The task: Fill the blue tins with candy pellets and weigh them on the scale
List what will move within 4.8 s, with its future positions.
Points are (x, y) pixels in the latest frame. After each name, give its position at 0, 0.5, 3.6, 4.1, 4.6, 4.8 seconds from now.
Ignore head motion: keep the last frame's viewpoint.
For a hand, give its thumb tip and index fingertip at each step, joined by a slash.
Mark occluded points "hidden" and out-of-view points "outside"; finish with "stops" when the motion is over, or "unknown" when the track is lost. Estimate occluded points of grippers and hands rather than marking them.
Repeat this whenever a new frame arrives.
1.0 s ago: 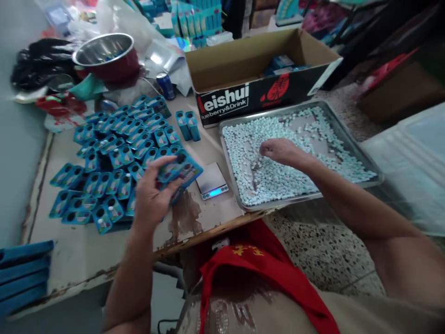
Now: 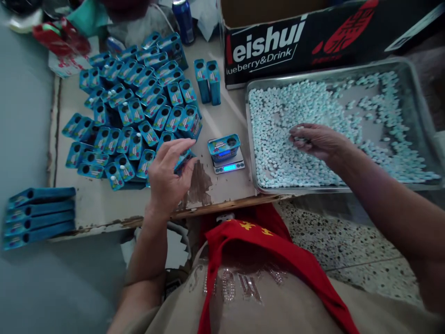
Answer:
blue candy tin: hidden hidden (87, 142) (140, 142) (198, 143) (227, 144)
left hand: (196, 158)/(195, 143) (208, 159)/(199, 138) (85, 131)/(85, 131) unknown

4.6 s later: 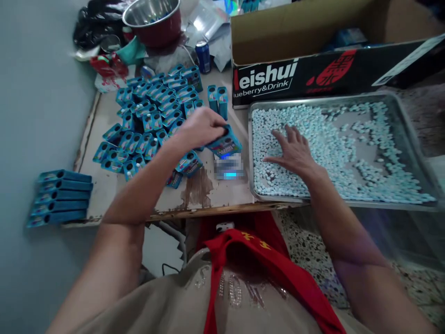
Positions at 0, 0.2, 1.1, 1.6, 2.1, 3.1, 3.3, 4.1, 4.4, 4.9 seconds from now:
blue candy tin: (205, 151) (230, 153) (225, 152) (231, 150) (262, 142) (226, 154) (226, 154) (237, 152) (245, 153) (233, 145)
right hand: (262, 156)/(272, 133) (261, 166)/(260, 151) (318, 132)/(316, 135) (294, 131)/(296, 134) (276, 127)/(268, 137) (270, 182)/(266, 172) (272, 172)/(269, 170) (269, 167)/(266, 160) (263, 151)/(260, 151) (258, 152)/(254, 146)

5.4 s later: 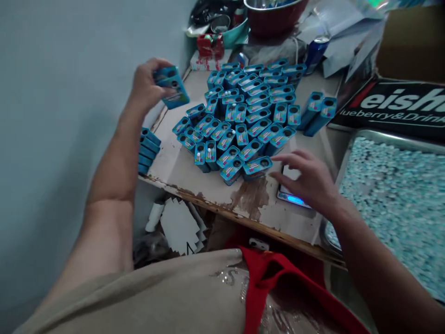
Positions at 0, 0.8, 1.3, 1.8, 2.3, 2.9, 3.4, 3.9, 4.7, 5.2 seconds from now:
blue candy tin: (172, 86) (157, 133) hidden hidden hidden hidden hidden hidden hidden hidden
blue candy tin: (257, 168) (267, 166) (314, 173) (312, 171) (312, 171) (310, 170) (413, 186) (396, 164) (320, 170) (320, 170)
left hand: (184, 90)/(174, 70) (167, 130)/(152, 128) unknown
right hand: (274, 171)/(271, 164) (270, 170)/(273, 172) (326, 180)/(326, 177) (336, 214)/(338, 197) outside outside/(418, 192) unknown

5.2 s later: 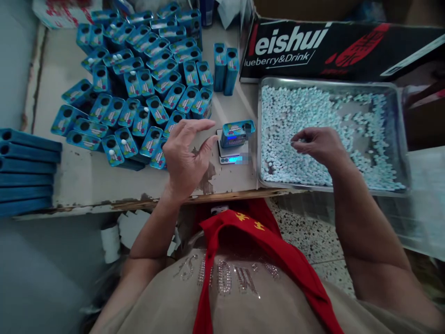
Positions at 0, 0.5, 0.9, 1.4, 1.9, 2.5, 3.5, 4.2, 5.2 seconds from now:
blue candy tin: (238, 132) (238, 132) (234, 132) (274, 114) (273, 116) (232, 132) stops
left hand: (218, 136)/(216, 127) (230, 137)/(215, 111) (234, 142)/(227, 124) (278, 127)/(286, 129) (275, 125)/(283, 126) (235, 138)/(223, 124) (189, 154)/(176, 132) (221, 143)/(218, 121) (243, 131)/(237, 113)
right hand: (294, 146)/(291, 144) (293, 139)/(289, 136) (286, 143)/(286, 136) unknown

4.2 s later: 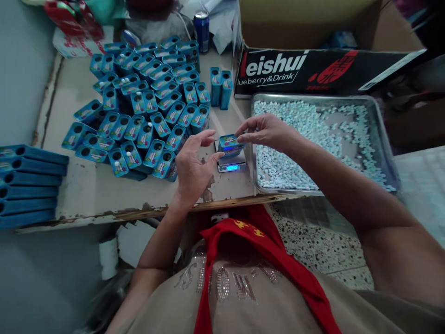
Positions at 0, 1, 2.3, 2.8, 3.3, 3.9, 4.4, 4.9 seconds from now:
blue candy tin: (230, 144) (230, 144) (32, 108) (70, 149) hidden hidden hidden hidden
blue candy tin: (164, 165) (164, 165) (164, 165) (170, 174) (231, 153) (233, 145) stops
left hand: (219, 153)/(216, 133) (239, 142)/(233, 126) (31, 115)/outside (66, 136)/(48, 142) unknown
right hand: (229, 141)/(238, 138) (271, 142)/(273, 140) (205, 159)/(195, 153) (179, 172)/(176, 169) (237, 158)/(237, 156) (270, 141)/(271, 139) (271, 169)/(269, 153) (301, 139)/(303, 142)

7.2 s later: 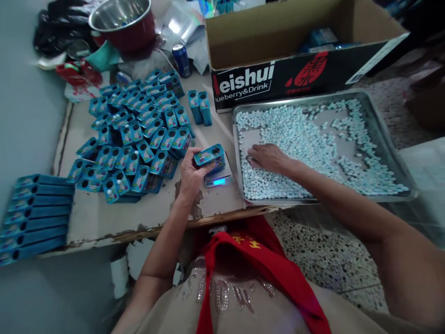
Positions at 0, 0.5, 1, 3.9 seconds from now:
blue candy tin: (209, 159) (209, 163) (209, 168) (209, 168)
left hand: (217, 163)/(203, 155) (212, 175)/(198, 156) (196, 179)/(194, 153) (46, 190)/(43, 184)
right hand: (249, 158)/(250, 157) (275, 129)/(278, 133) (264, 133)/(265, 133) outside

